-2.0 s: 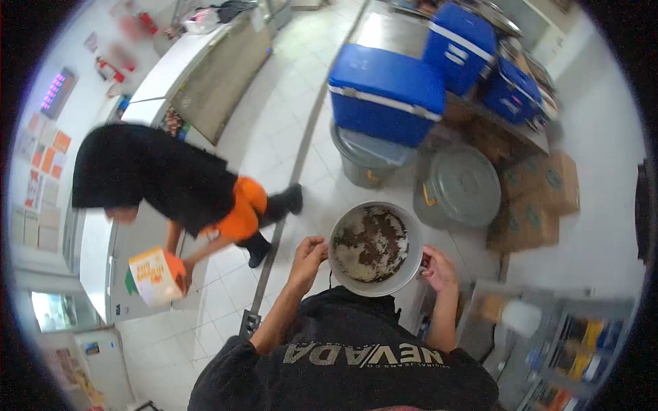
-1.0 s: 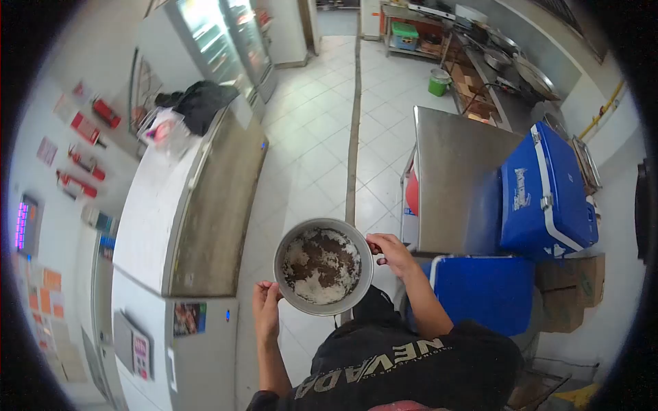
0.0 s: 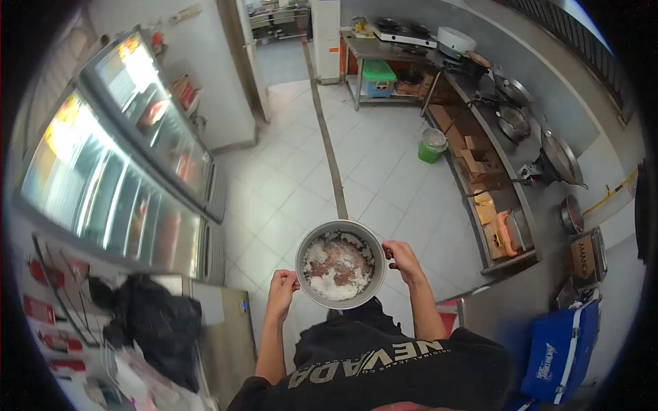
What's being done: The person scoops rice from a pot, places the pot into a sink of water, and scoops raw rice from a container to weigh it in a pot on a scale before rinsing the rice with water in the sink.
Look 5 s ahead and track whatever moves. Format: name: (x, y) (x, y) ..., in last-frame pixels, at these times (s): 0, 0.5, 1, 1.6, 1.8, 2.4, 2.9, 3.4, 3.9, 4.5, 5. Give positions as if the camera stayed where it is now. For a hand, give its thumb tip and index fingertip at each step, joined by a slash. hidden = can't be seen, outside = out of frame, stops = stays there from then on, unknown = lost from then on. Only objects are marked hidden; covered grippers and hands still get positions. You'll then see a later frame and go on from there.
silver pot with rice residue: (340, 264) (323, 130) (306, 73) (291, 46) (285, 36) (279, 21) (274, 19) (278, 12) (284, 3) (286, 9) (287, 10)
left hand: (293, 272)/(294, 274) (291, 119)/(289, 121) (285, 62)/(284, 63) (276, 38)/(275, 40) (270, 30)/(270, 31) (268, 16)/(267, 17) (265, 15)/(265, 16) (270, 8)/(270, 9) (274, 2)/(275, 3) (269, 6)/(270, 7) (274, 3)/(274, 4)
right hand: (387, 242)/(385, 252) (353, 105)/(351, 110) (326, 55)/(324, 58) (304, 32)/(303, 34) (295, 22)/(294, 24) (288, 11)/(287, 11) (281, 11)/(281, 12) (283, 5)/(284, 5) outside (287, 4)/(288, 4) (289, 7)/(289, 7)

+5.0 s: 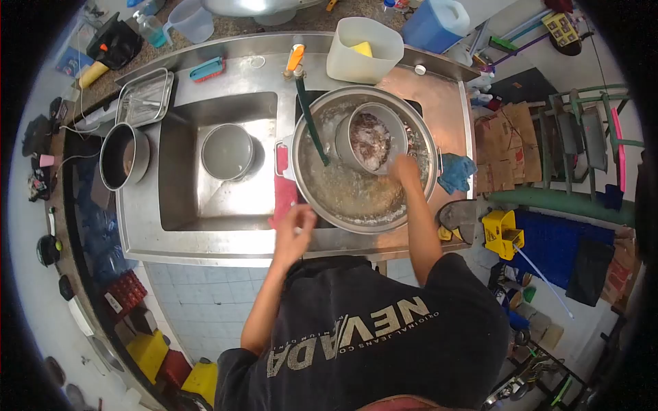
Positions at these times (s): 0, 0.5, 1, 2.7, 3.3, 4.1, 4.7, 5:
left hand: (311, 214)/(310, 208) (341, 190)/(340, 187) (288, 222)/(285, 225) (234, 226)/(220, 215) (453, 287)/(454, 280) (473, 282)/(474, 279) (488, 305)/(488, 302) (489, 312)/(485, 311)
right hand: (396, 166)/(398, 167) (375, 185)/(379, 184) (300, 65)/(293, 52) (370, 183)/(381, 171) (419, 332)/(428, 325) (446, 344)/(445, 345) (479, 353)/(478, 352) (478, 362)/(478, 358)

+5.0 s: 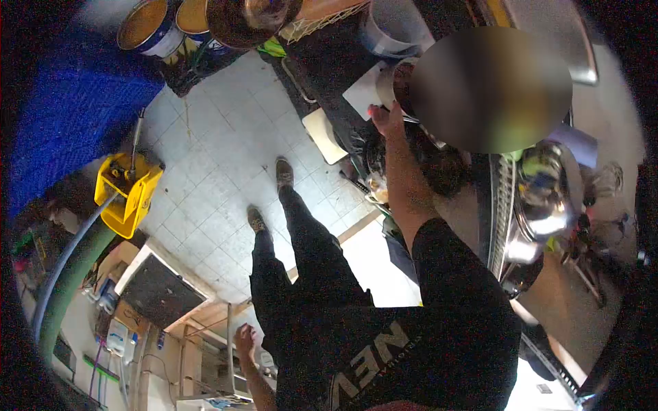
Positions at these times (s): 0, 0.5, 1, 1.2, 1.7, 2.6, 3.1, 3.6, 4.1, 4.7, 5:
rice cooker pot with black interior: outside outside outside outside outside outside outside outside outside (420, 357) (464, 313)
left hand: (244, 327)/(247, 324) (228, 312)/(229, 308) (209, 273)/(212, 273) (236, 219)/(234, 221) (295, 267)/(288, 265) (321, 354)/(323, 352) (350, 380)/(349, 378) (343, 390)/(341, 389) (346, 381)/(344, 380) (383, 346)/(378, 342) (394, 319)/(388, 317)
right hand: (392, 100)/(381, 100) (395, 100)/(385, 96) (334, 218)/(333, 223) (347, 267)/(341, 269) (242, 353)/(240, 351) (283, 386)/(282, 383) outside outside outside (410, 363)/(411, 363) (458, 323)/(456, 321)

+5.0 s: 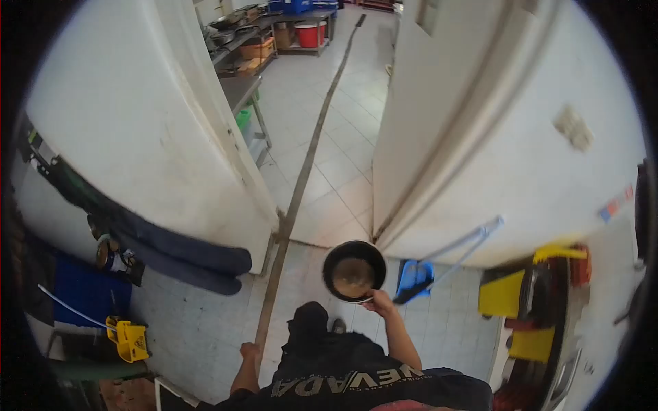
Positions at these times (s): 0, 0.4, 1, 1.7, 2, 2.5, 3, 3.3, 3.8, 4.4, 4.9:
rice cooker pot with black interior: (354, 271) (323, 152) (343, 79) (353, 38) (362, 34) (371, 23) (380, 17) (385, 12) (400, 4) (412, 7) (412, 7)
left hand: (260, 344)/(255, 345) (270, 253)/(268, 256) (300, 102)/(299, 106) (319, 60)/(316, 63) (338, 29)/(335, 31) (339, 40)/(337, 41) (360, 14)/(358, 15) (361, 18)/(360, 20) (362, 20)/(360, 21) (376, 8)/(376, 8) (378, 11)/(377, 11)
right hand: (368, 292)/(364, 294) (337, 162)/(334, 166) (352, 82)/(349, 85) (358, 39)/(356, 40) (365, 34)/(364, 36) (373, 23)/(372, 24) (381, 17)/(380, 17) (385, 11)/(384, 12) (400, 4)/(399, 4) (409, 6)/(409, 8) (405, 12)/(403, 13)

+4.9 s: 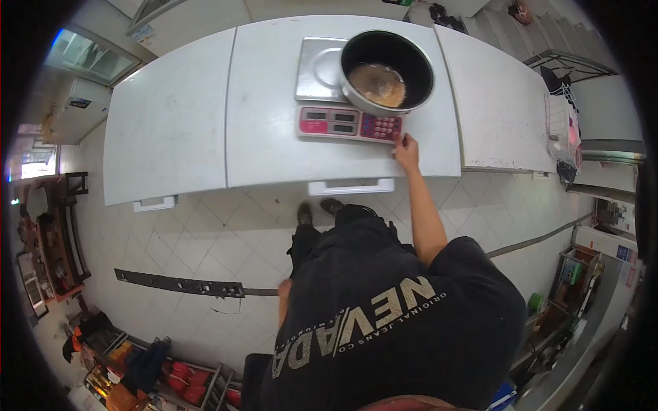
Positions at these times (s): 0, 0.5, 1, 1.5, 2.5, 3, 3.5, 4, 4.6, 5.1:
round grey-green bin lid: hidden hidden hidden hidden (393, 407) (393, 407) (395, 408) outside (394, 404) (398, 408)
left hand: (290, 278)/(290, 281) (230, 256)/(233, 257) (242, 260)/(244, 262) (241, 252)/(245, 256) (400, 311)/(394, 303) (414, 344)/(411, 338) (393, 374)/(394, 369) (393, 393)/(388, 390) (386, 395)/(383, 390) (455, 381)/(451, 372)
right hand: (395, 132)/(397, 141) (395, 131)/(395, 138) (395, 131)/(395, 138) (362, 154)/(393, 145) (366, 363)/(364, 361) (383, 399)/(383, 397) (384, 410)/(381, 405) outside (377, 405)/(375, 402) (424, 409)/(422, 406)

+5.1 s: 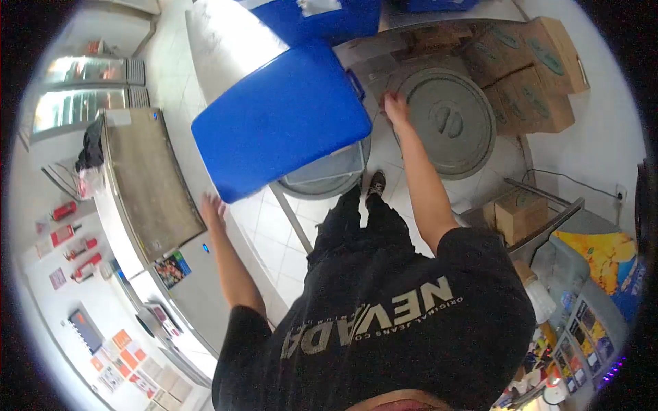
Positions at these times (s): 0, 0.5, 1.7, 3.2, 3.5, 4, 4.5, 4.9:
blue cooler box: (282, 121) (282, 122) (302, 147) (476, 137) stops
grey bin with round lid: (324, 175) (324, 175) (324, 175) (324, 175) (324, 175) (316, 144) stops
left hand: (204, 195)/(211, 195) (203, 156)/(217, 156) (211, 123)/(231, 123) (393, 125)/(394, 144) (335, 168)/(338, 179) (329, 166)/(334, 177) (325, 194)/(326, 201) (302, 259)/(302, 265)
right hand: (388, 98)/(386, 102) (337, 71)/(344, 74) (368, 125)/(394, 137) (537, 85)/(542, 87) (487, 113)/(490, 106) (375, 220)/(380, 216) (373, 204)/(378, 204) (362, 170)/(371, 174)

